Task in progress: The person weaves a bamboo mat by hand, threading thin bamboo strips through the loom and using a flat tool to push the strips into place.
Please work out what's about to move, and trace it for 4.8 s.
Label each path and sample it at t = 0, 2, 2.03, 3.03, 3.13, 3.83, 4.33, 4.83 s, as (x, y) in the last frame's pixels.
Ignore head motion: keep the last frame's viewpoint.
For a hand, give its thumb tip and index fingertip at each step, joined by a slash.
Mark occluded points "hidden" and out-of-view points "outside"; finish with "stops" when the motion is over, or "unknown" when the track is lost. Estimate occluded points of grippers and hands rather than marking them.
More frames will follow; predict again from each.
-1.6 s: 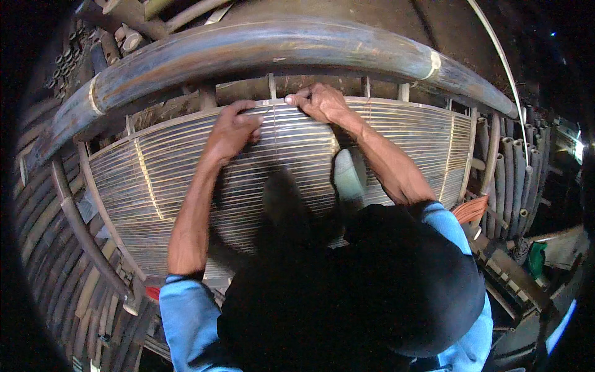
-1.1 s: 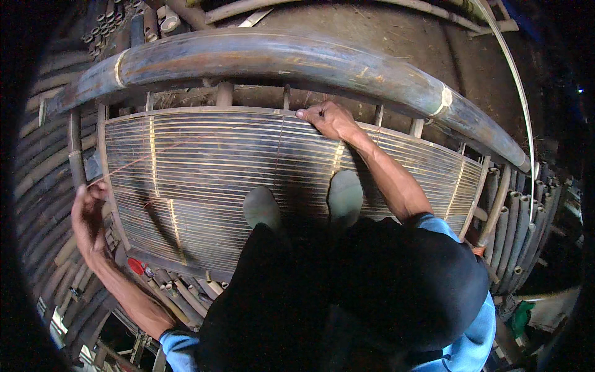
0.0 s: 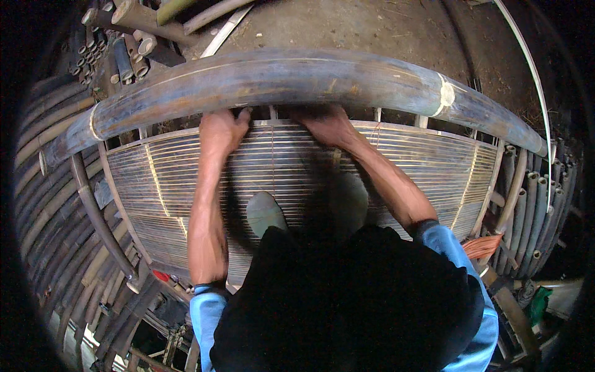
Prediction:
thin red string: (271, 139) (172, 206) (172, 206) hidden hidden (290, 141) (265, 136) (284, 119)
long thin bamboo strip: (272, 122) (272, 122) (271, 123) (270, 120) (269, 121) (287, 121) (280, 119) (273, 120)
left hand: (248, 109)/(237, 106) (91, 341)/(80, 332) (90, 346)/(77, 335) (251, 118)/(247, 110) (255, 117)/(253, 113) (280, 112)/(281, 115) (274, 115)/(270, 121) (258, 116)/(260, 121)
right hand: (294, 111)/(292, 103) (281, 123)/(285, 102) (280, 123)/(284, 101) (290, 116)/(295, 108) (289, 115)/(293, 110) (298, 106)/(308, 104) (366, 111)/(355, 106) (352, 139)/(353, 126)

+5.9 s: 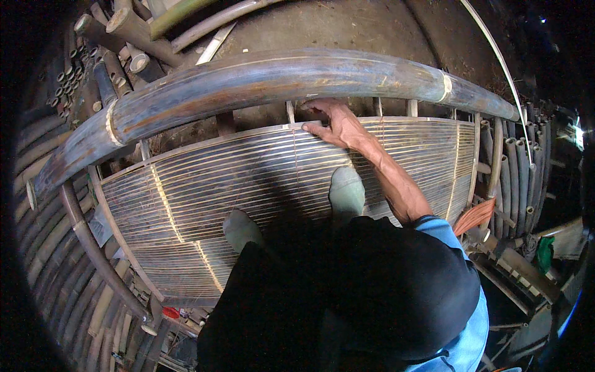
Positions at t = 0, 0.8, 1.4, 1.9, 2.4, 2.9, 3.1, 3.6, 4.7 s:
thin red string: (294, 144) (264, 181) (293, 140) (293, 137) (296, 130) (288, 146) (285, 145) (292, 139) (273, 171)
long thin bamboo strip: (292, 126) (299, 125) (295, 125) (297, 124) (297, 124) (297, 124) (292, 125) (292, 127) (316, 124)
left hand: (110, 325)/(110, 329) (239, 184)/(237, 192) (260, 120)/(253, 116) (281, 114)/(280, 114) (305, 164)/(302, 145) (138, 302)/(144, 304) (157, 335)/(160, 341) (282, 152)/(269, 146) (265, 178)/(271, 198)
right hand: (308, 126)/(310, 105) (293, 179)/(297, 169) (315, 108)/(316, 107) (297, 117)/(301, 115) (320, 145)/(318, 143) (331, 122)/(330, 113) (311, 119)/(316, 119) (304, 122)/(308, 128) (282, 161)/(279, 145)

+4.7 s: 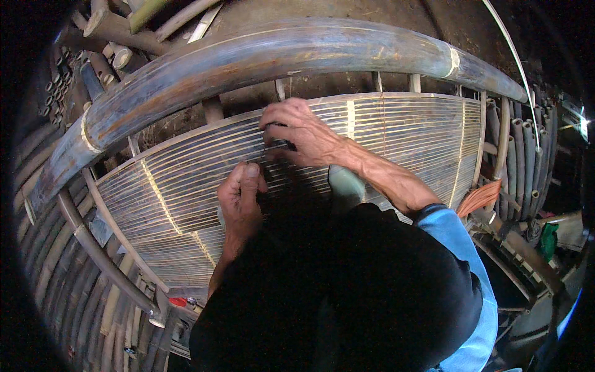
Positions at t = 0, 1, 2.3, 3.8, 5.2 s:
long thin bamboo strip: (307, 102) (257, 114) (294, 105) (281, 108) (260, 115)
left hand: (252, 167)/(261, 187) (127, 161)/(121, 159) (139, 170)/(136, 162) (89, 358)/(99, 361) (122, 170)/(113, 165)
right hand: (271, 145)/(268, 128) (297, 160)/(308, 141) (160, 147)/(177, 142) (147, 148)/(166, 141) (138, 159)/(140, 142)

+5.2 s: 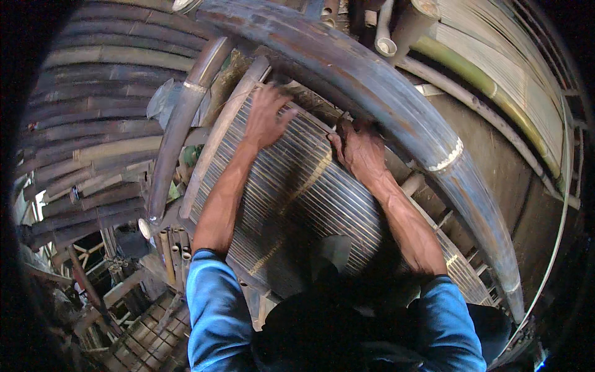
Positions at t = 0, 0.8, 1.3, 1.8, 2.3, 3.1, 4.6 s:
thin red string: hidden hidden (227, 91) hidden hidden (153, 75) hidden
long thin bamboo strip: (433, 226) (440, 231) (439, 232) (442, 233) (442, 234) (442, 235) (434, 228)
left hand: (291, 109)/(288, 94) (261, 92)/(258, 82) (219, 97)/(217, 101) (284, 92)/(281, 87) (284, 93)/(284, 96) (117, 85)/(123, 79) (292, 101)/(281, 80)
right hand: (334, 134)/(345, 126) (331, 133)/(342, 141) (330, 132)/(340, 142) (333, 132)/(349, 148) stops

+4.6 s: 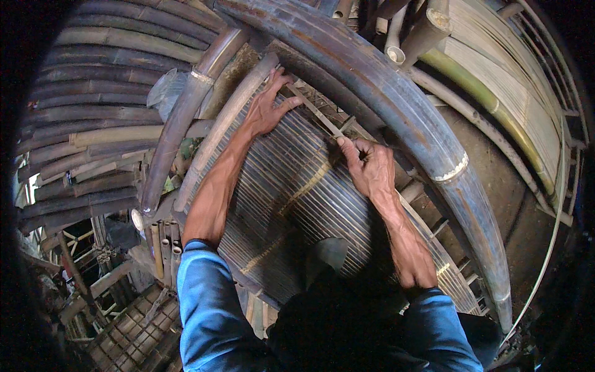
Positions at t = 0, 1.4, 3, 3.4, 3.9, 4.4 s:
long thin bamboo strip: (431, 235) (431, 235) (419, 229) (421, 230) (422, 232) (434, 231)
left hand: (299, 101)/(290, 80) (300, 115)/(296, 98) (218, 79)/(228, 73) (290, 105)/(293, 94) (305, 103)/(311, 103) (304, 130)/(305, 104)
right hand: (342, 141)/(350, 155) (363, 153)/(368, 158) (332, 142)/(336, 140) (323, 139)/(325, 136) (326, 135)/(327, 131) (315, 147)/(317, 147)

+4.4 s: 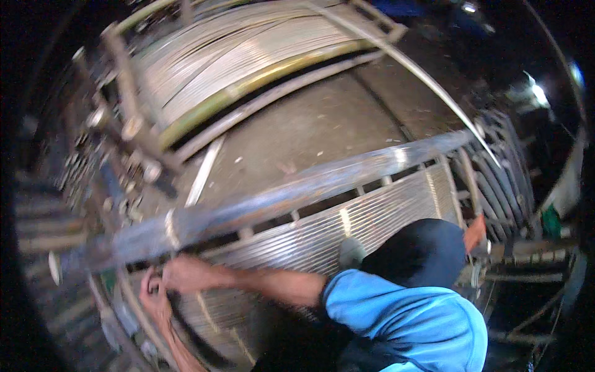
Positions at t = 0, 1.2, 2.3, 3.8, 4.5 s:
bundle of long pale bamboo strips: (423, 74) (423, 74) (423, 74) (423, 74) (435, 92)
left hand: (163, 281)/(148, 267) (165, 274)/(149, 270) (170, 288)/(177, 290) (185, 200)/(174, 193) (141, 199)/(130, 194)
right hand: (172, 285)/(175, 282) (194, 255)/(205, 261) (197, 252)/(207, 252) (409, 196)/(406, 188) (485, 161)/(486, 152)

